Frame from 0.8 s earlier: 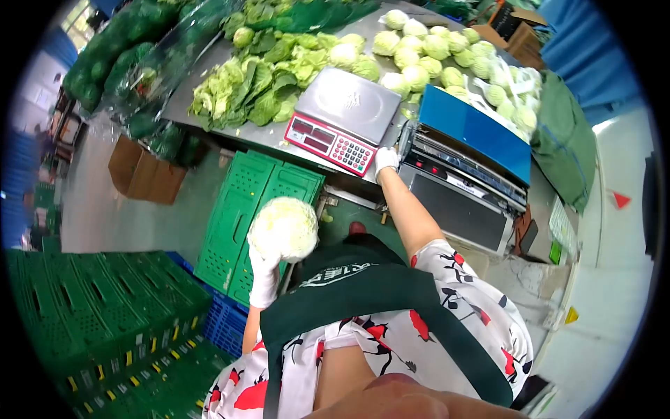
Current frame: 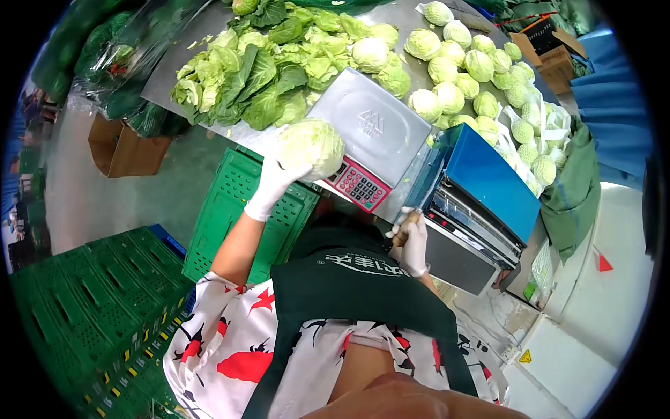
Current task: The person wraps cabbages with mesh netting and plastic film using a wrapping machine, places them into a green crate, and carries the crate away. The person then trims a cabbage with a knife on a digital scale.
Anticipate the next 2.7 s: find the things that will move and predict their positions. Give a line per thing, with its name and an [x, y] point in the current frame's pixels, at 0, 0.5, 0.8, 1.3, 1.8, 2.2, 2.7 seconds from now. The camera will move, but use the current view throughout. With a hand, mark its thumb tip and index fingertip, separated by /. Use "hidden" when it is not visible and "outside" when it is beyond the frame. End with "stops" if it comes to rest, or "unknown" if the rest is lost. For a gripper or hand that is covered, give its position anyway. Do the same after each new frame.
pale green cabbage: [311, 149] [326, 112] [325, 109] [327, 107] [326, 108] stops
small trimming knife: [411, 215] [342, 100] [330, 102] [342, 79] [356, 53] [368, 31] [336, 83]
left hand: [312, 167]/[291, 127] [330, 117]/[314, 94] [325, 114]/[315, 93] [331, 115]/[317, 90] [326, 114]/[316, 92] [320, 117]/[312, 94] [321, 113]/[312, 95]
right hand: [408, 210]/[401, 209] [357, 118]/[357, 100] [348, 115]/[346, 94] [348, 99]/[348, 87] [354, 93]/[350, 89] [365, 49]/[363, 38] [341, 98]/[345, 90]

